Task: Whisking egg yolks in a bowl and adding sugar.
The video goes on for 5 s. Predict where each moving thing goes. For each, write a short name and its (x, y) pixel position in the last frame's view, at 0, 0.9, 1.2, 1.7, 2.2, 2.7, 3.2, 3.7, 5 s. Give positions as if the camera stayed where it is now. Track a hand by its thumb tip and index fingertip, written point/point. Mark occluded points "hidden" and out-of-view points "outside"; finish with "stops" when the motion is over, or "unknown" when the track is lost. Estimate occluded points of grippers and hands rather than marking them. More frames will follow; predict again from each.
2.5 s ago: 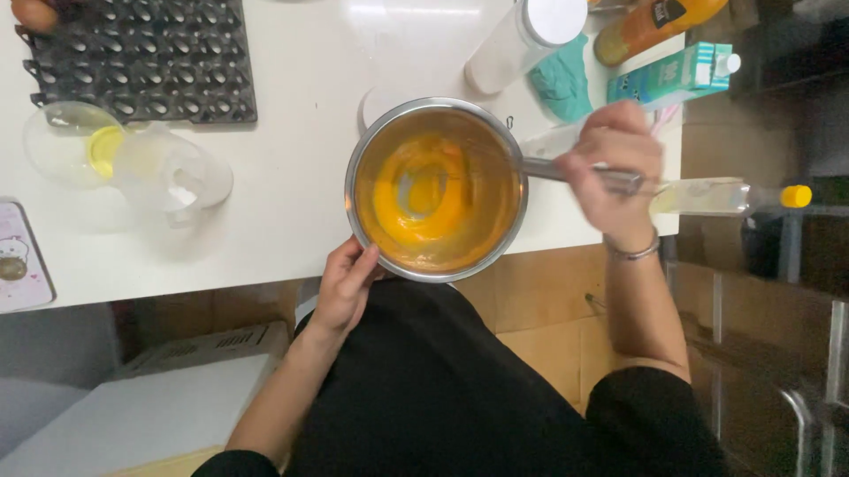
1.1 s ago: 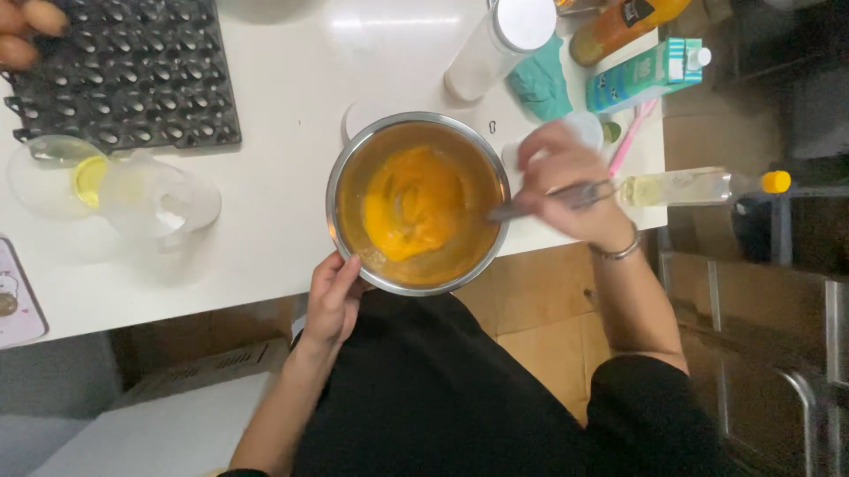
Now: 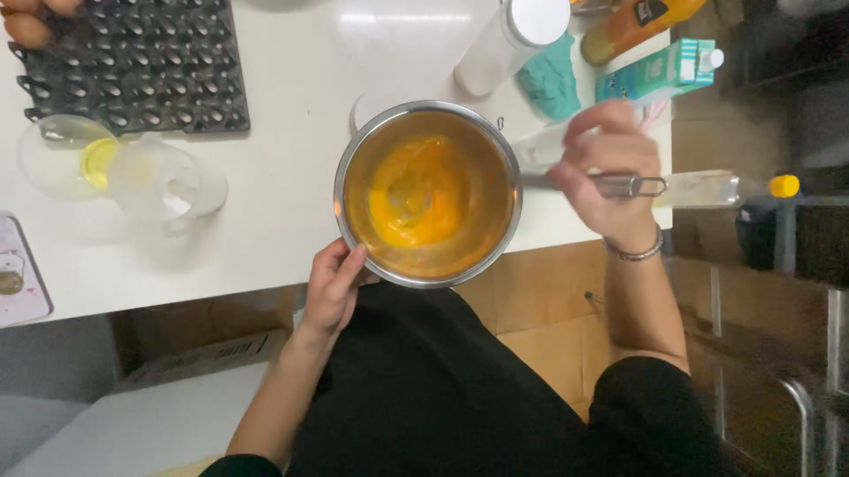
stainless steel mixing bowl: (427, 193) (421, 190) (421, 196) (422, 189) (418, 195) (415, 192) (409, 187) (418, 184) (424, 196)
metal wire whisk: (533, 182) (499, 194) (508, 217) (492, 193) (489, 213) (485, 193) (482, 234) (520, 186) (515, 182)
right hand: (538, 193)/(546, 195) (533, 209)/(532, 205) (538, 216)/(537, 212) (524, 216)/(529, 210) (516, 215)/(518, 212) (518, 218)/(518, 209) (524, 229)/(527, 226) (543, 214)/(544, 214) (549, 202)/(547, 203)

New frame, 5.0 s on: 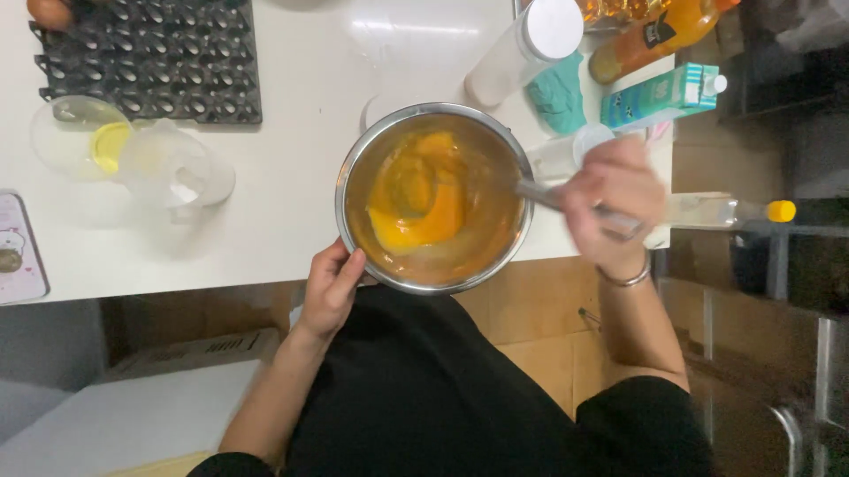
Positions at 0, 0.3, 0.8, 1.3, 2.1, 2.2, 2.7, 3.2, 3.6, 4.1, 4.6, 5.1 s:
stainless steel mixing bowl: (434, 199) (419, 173) (419, 169) (411, 165) (413, 164) (417, 168) (422, 169) (424, 169) (424, 166) (418, 167) stops
metal wire whisk: (527, 188) (482, 231) (496, 226) (522, 191) (479, 232) (529, 186) (503, 199) (485, 237) (494, 220) (518, 213) (526, 191) (502, 203)
left hand: (356, 254)/(374, 243) (369, 260)/(377, 240) (382, 266)/(385, 248) (377, 262)/(380, 254) (371, 252)/(378, 251) (371, 255)/(379, 248) (372, 256)/(378, 252) (373, 258)/(377, 258) (372, 257)/(378, 249) (372, 258)/(374, 256) (373, 253)/(379, 244) (351, 252)/(366, 235)
right hand: (559, 209)/(558, 210) (535, 226)/(535, 227) (542, 219)/(545, 228) (556, 209)/(550, 215) (533, 218)/(535, 229) (556, 201)/(553, 217) (549, 208)/(547, 219) (544, 228)/(542, 231) (548, 224)/(548, 225) (556, 210)/(552, 220) (556, 215)/(553, 222) (542, 221)/(542, 228)

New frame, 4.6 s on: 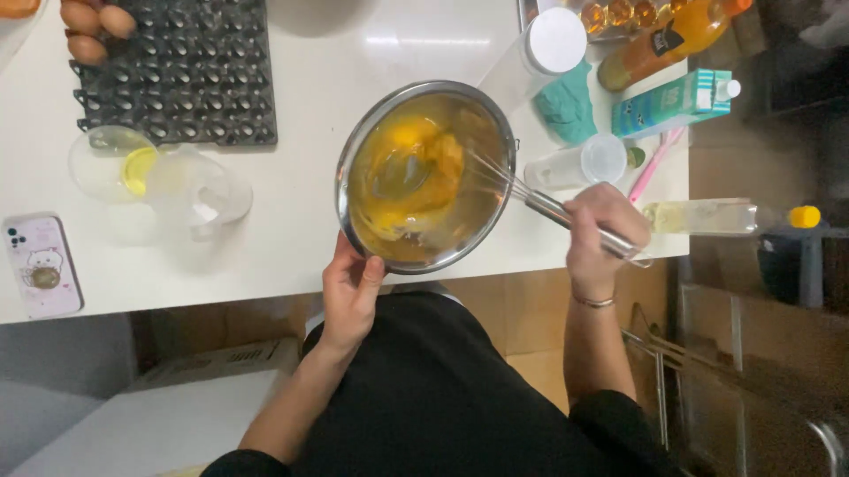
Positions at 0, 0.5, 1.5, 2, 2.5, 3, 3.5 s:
metal wire whisk: (528, 195) (503, 208) (492, 255) (546, 225) (522, 214) (497, 252) (547, 208)
left hand: (378, 258)/(384, 250) (357, 257)/(372, 241) (364, 256)/(379, 240) stops
right hand: (558, 219)/(556, 226) (544, 225)/(544, 232) (543, 250)/(542, 255) (565, 237)/(564, 247) (564, 241)/(564, 249) (551, 248)/(547, 254) (571, 227)/(569, 235)

